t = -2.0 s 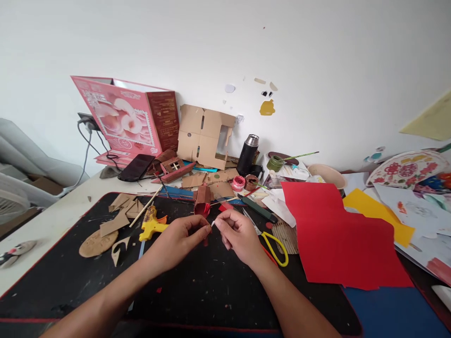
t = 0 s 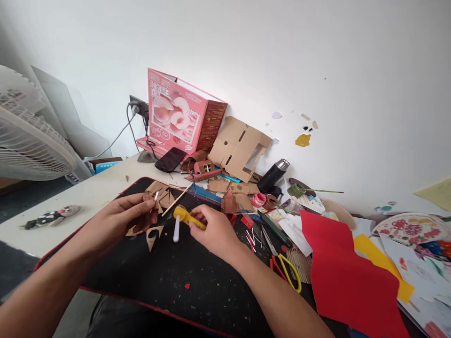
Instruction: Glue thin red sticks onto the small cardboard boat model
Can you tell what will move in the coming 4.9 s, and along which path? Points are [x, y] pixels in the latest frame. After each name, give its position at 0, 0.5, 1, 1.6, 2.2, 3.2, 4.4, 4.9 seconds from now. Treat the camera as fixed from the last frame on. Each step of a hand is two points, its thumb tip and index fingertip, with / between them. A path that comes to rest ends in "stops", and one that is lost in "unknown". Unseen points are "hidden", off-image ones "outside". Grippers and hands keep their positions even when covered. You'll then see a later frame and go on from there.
thin red and white stick: [156, 196] [212, 212] [225, 205] [220, 193] [223, 196] [226, 198] [220, 190] [236, 196]
yellow hot glue gun: [183, 215] [222, 202] [261, 206] [260, 213] [258, 213] [256, 213] stops
left hand: [163, 203]/[157, 214] [218, 217]/[211, 229] [232, 212]/[224, 219] [223, 197]/[216, 206] [228, 200]/[220, 209] [230, 200]/[225, 207] [223, 195]/[217, 198] [235, 199]/[233, 202]
right hand: [190, 225]/[189, 217] [226, 211]/[222, 204] [250, 205]/[240, 219] [253, 213]/[238, 220] [252, 213]/[238, 224] [248, 213]/[234, 225] [248, 215]/[234, 227] [245, 216]/[236, 233]

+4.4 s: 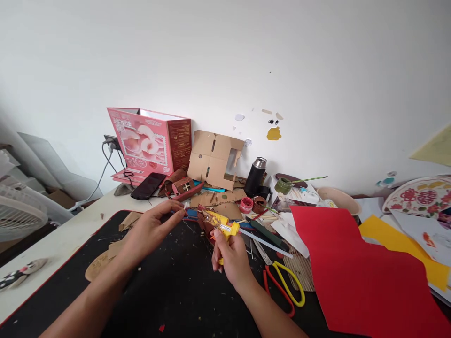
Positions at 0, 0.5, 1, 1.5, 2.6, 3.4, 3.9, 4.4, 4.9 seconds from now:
thin red and white stick: [185, 207] [202, 209] [202, 212] [175, 207] [197, 206] [196, 212] stops
left hand: [186, 211]/[185, 216] [200, 213]/[202, 216] [201, 215]/[203, 218] [175, 211]/[175, 213] [202, 209]/[200, 219] [198, 214]/[195, 224] [199, 216]/[197, 227] stops
right hand: [215, 227]/[211, 242] [214, 228]/[213, 249] [214, 228]/[214, 249] [213, 229]/[212, 250] [218, 224]/[212, 234] [215, 229]/[218, 255] stops

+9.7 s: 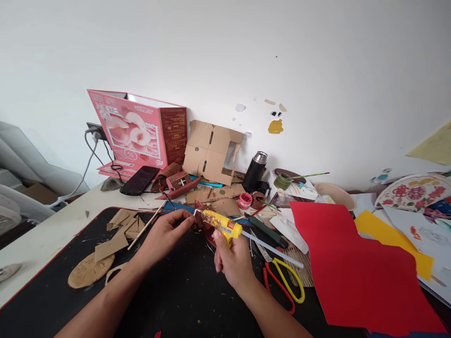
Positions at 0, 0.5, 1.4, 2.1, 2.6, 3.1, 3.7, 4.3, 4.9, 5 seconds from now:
thin red and white stick: [195, 212] [163, 193] [136, 216] [192, 219] [210, 219] [218, 214] [221, 213] [219, 213] [215, 213] [215, 213]
yellow hot glue gun: [223, 224] [218, 232] [153, 258] [172, 274] stops
small brown and red cardboard boat model: [206, 227] [206, 227] [206, 227] [206, 227] [206, 227] [206, 227] [213, 221] [210, 212] stops
left hand: [198, 216]/[194, 228] [169, 197]/[168, 205] [133, 223]/[137, 234] [194, 228]/[190, 240] [213, 226]/[206, 237] [211, 225]/[208, 236] [213, 222]/[213, 202] [211, 213]/[210, 197] stops
right hand: [214, 229]/[216, 249] [208, 238]/[207, 249] [158, 269]/[164, 251] [197, 220]/[197, 226] [212, 220]/[209, 221] [220, 216]/[217, 217] [222, 212]/[222, 213] [221, 212]/[220, 213] [216, 218]/[215, 218] [215, 219]/[215, 218]

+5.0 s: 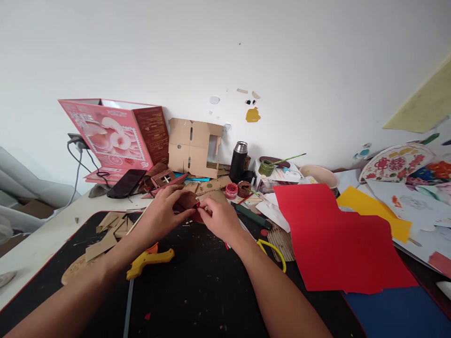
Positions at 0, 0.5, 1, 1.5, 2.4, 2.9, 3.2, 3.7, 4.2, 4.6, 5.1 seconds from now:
small brown and red cardboard boat model: [189, 205] [189, 206] [189, 211] [189, 211] [188, 212] [188, 212] [189, 212] [192, 216] stops
left hand: [194, 206]/[192, 192] [193, 208]/[191, 194] [193, 212]/[195, 203] [194, 217]/[194, 205] [193, 213]/[194, 204] stops

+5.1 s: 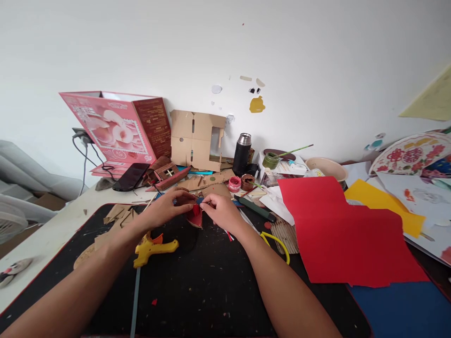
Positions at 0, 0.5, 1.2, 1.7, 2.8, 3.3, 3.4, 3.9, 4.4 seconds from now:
left hand: [196, 204]/[196, 200] [196, 205]/[196, 200] [197, 207]/[197, 201] [197, 207]/[197, 200] [193, 207]/[194, 187] [191, 204]/[197, 185] [190, 204]/[196, 184] [186, 199]/[190, 179] [135, 193]/[138, 184]
right hand: [202, 205]/[201, 208] [200, 204]/[200, 208] [200, 204]/[200, 209] [201, 205]/[200, 210] [208, 193]/[208, 199] [209, 193]/[209, 199] [208, 193]/[209, 199] [207, 193]/[209, 199] [217, 182]/[219, 188]

